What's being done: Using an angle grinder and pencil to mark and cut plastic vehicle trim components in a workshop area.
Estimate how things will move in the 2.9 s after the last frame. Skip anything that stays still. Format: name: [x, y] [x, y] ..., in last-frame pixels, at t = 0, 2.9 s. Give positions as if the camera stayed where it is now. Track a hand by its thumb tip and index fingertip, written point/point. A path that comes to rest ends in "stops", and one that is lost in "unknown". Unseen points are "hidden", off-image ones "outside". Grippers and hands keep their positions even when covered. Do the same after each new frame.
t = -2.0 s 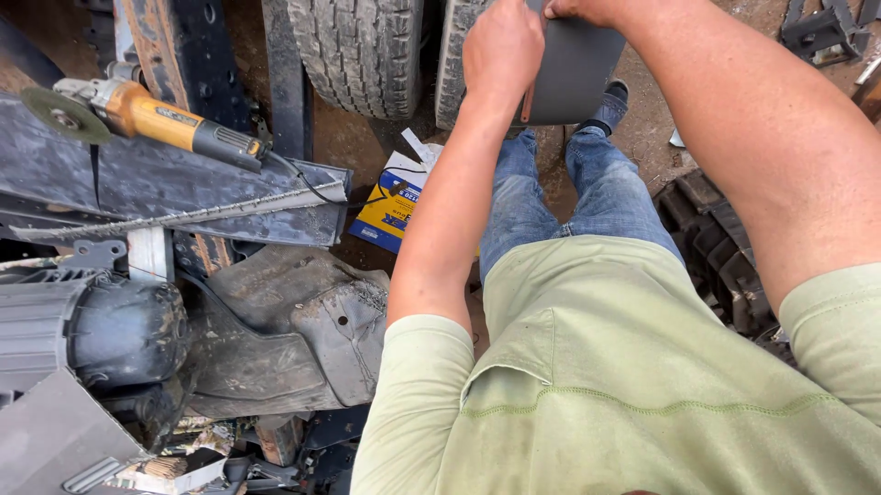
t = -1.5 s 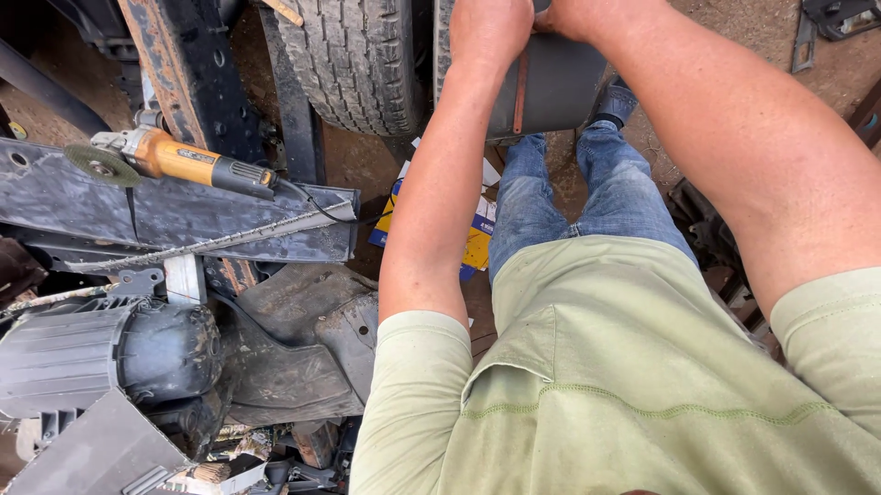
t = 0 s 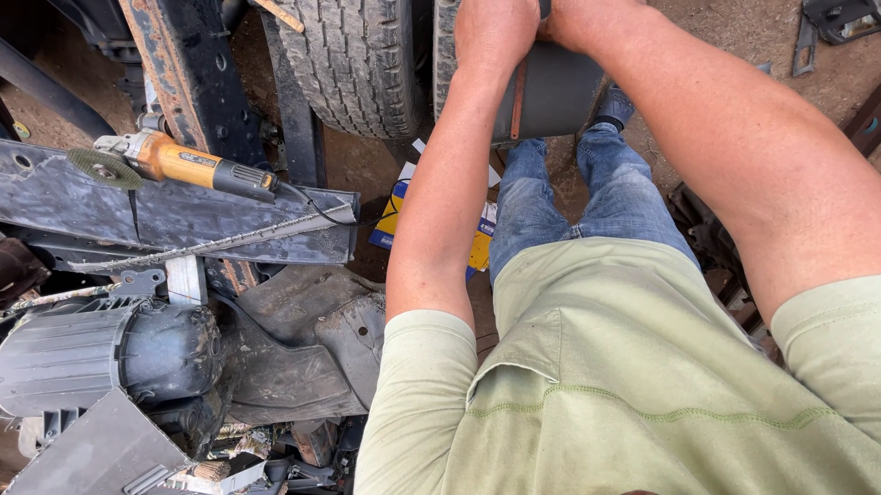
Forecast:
right hand: [535, 26]/[556, 9] [532, 57]/[556, 27]

